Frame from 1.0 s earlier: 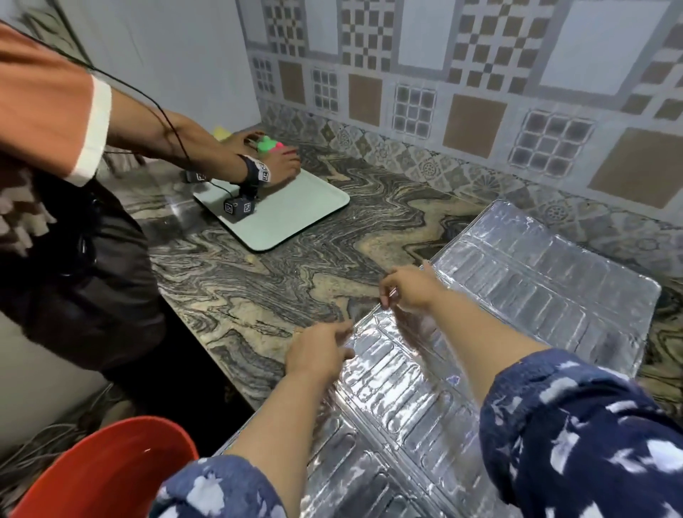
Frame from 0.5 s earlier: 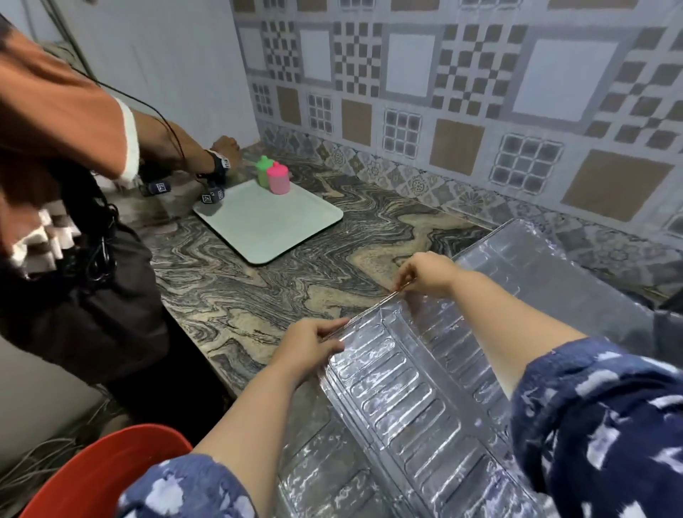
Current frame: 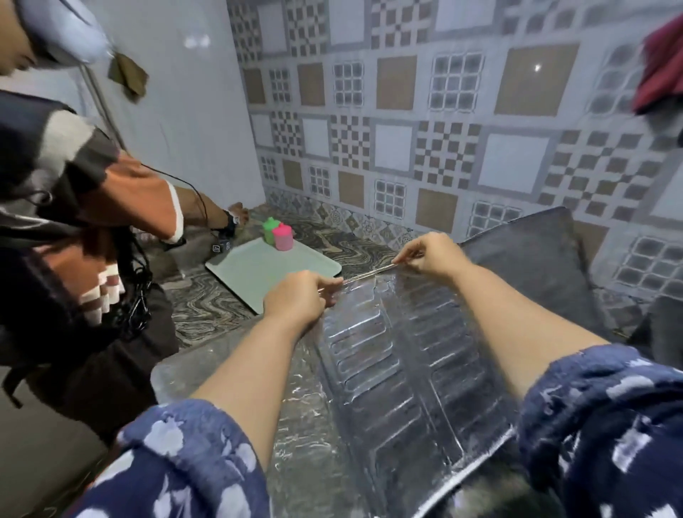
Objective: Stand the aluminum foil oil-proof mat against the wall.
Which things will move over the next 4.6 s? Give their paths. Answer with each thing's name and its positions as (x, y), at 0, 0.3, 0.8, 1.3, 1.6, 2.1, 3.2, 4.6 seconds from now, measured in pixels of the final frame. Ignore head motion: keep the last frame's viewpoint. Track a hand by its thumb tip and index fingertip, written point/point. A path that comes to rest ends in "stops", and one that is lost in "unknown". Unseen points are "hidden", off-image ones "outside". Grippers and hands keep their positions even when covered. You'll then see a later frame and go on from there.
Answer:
silver aluminum foil folding mat: (416, 374) (391, 332) (384, 330) (407, 271) (466, 232) (674, 200) outside outside
left hand: (327, 297)/(342, 278) (316, 244)/(347, 229) (308, 249)/(341, 230) (327, 201)/(353, 181) (407, 147)/(401, 151) (593, 102)/(592, 100) outside outside
right hand: (407, 264)/(394, 262) (419, 229)/(402, 228) (472, 223)/(447, 213) (491, 164)/(474, 159) (585, 120)/(558, 113) outside outside outside

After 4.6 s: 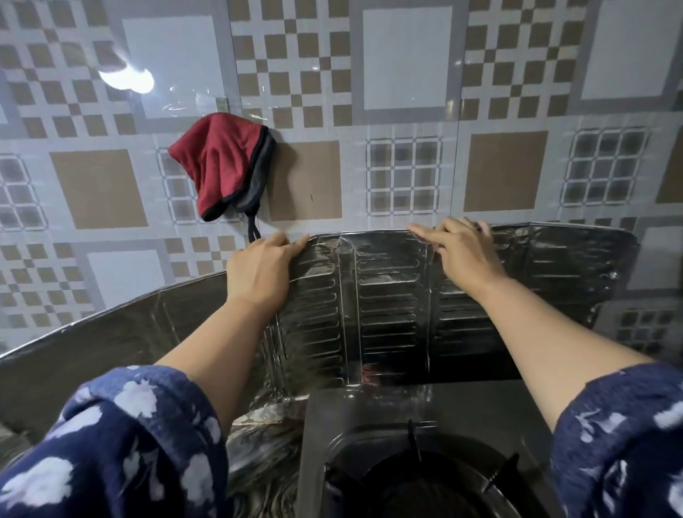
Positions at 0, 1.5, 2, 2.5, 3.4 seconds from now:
silver aluminum foil folding mat: (384, 310) (348, 346) (351, 345) (353, 347) (373, 352)
left hand: (280, 256)/(307, 228) (274, 303)/(267, 294) (275, 297)/(264, 301) (257, 307)/(286, 283) (279, 308)/(295, 298)
right hand: (445, 248)/(410, 218) (325, 284)/(313, 264) (334, 275)/(321, 271) (351, 278)/(319, 271) (369, 301)/(326, 268)

